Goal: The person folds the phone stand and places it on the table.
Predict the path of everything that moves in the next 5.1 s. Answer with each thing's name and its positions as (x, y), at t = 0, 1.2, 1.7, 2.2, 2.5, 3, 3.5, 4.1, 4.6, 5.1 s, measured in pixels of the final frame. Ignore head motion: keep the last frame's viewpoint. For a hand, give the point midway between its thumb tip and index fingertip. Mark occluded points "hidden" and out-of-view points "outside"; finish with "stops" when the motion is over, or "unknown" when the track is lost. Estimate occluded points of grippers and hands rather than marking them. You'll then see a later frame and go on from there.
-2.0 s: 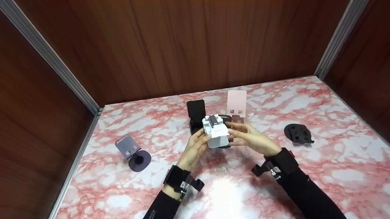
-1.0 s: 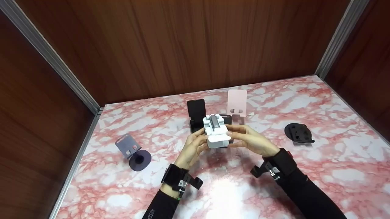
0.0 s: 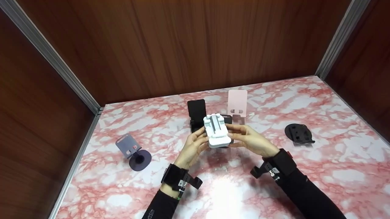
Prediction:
white folding phone stand: (217, 131) (219, 131) (219, 132) (222, 130) (226, 130) (245, 128) (264, 131) (272, 133) stops
left hand: (210, 129) (212, 130) (213, 130) (215, 129) (212, 128) (201, 130) (195, 136) (196, 138) stops
right hand: (229, 128) (230, 130) (231, 130) (233, 129) (237, 129) (256, 128) (274, 128) (282, 129) stops

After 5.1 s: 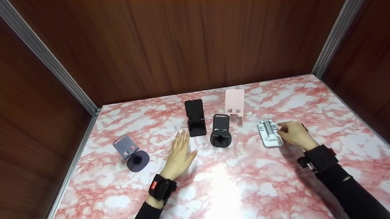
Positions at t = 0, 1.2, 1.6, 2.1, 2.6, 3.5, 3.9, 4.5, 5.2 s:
pink folding phone stand: (234, 105) (234, 105) (234, 105) (234, 105) (235, 106) (236, 108) (240, 108) (246, 99) (229, 107)
right hand: (279, 126) (257, 116) (253, 107) (250, 100) (243, 104) (245, 103) (250, 102) (256, 91) (241, 100)

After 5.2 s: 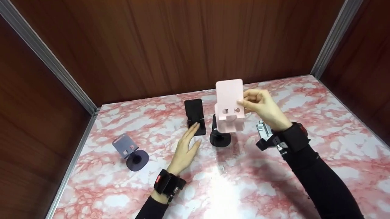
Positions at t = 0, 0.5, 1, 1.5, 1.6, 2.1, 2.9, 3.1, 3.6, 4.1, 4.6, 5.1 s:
pink folding phone stand: (230, 106) (217, 119) (213, 123) (213, 127) stops
right hand: (241, 99) (228, 112) (223, 117) (225, 124) (224, 125) (224, 127) (223, 131) (223, 131) (223, 132) (223, 131) (224, 123) (221, 123)

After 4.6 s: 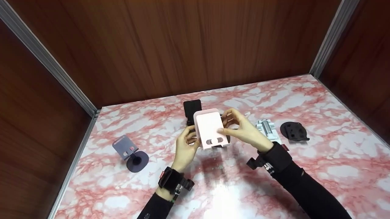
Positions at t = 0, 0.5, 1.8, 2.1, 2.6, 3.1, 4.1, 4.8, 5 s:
left hand: (202, 131) (203, 132) (209, 131) (209, 131) (207, 133) (209, 134) stops
right hand: (223, 123) (220, 123) (223, 126) (223, 127) (221, 128) stops

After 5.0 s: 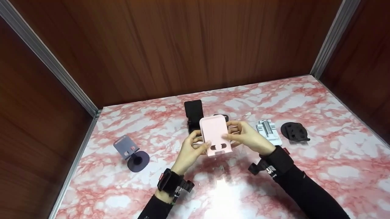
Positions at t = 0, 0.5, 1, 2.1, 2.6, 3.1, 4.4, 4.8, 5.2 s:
pink folding phone stand: (216, 135) (227, 127) (238, 125) (245, 131) (244, 134) (245, 134) (238, 137) stops
left hand: (211, 135) (203, 129) (197, 129) (194, 135) (195, 136) (195, 135) (197, 135) (204, 131) (211, 126)
right hand: (224, 131) (236, 122) (247, 120) (254, 121) (253, 123) (254, 122) (242, 120) (242, 120) unknown

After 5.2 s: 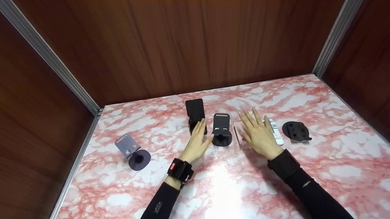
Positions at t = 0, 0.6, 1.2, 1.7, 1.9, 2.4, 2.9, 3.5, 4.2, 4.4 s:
dark gray round-base phone stand: (221, 130) (221, 130) (221, 131) (219, 129) (219, 128) (224, 129) (226, 128) stops
left hand: (212, 125) (214, 121) (218, 125) (216, 124) (215, 123) (221, 124) (223, 124) stops

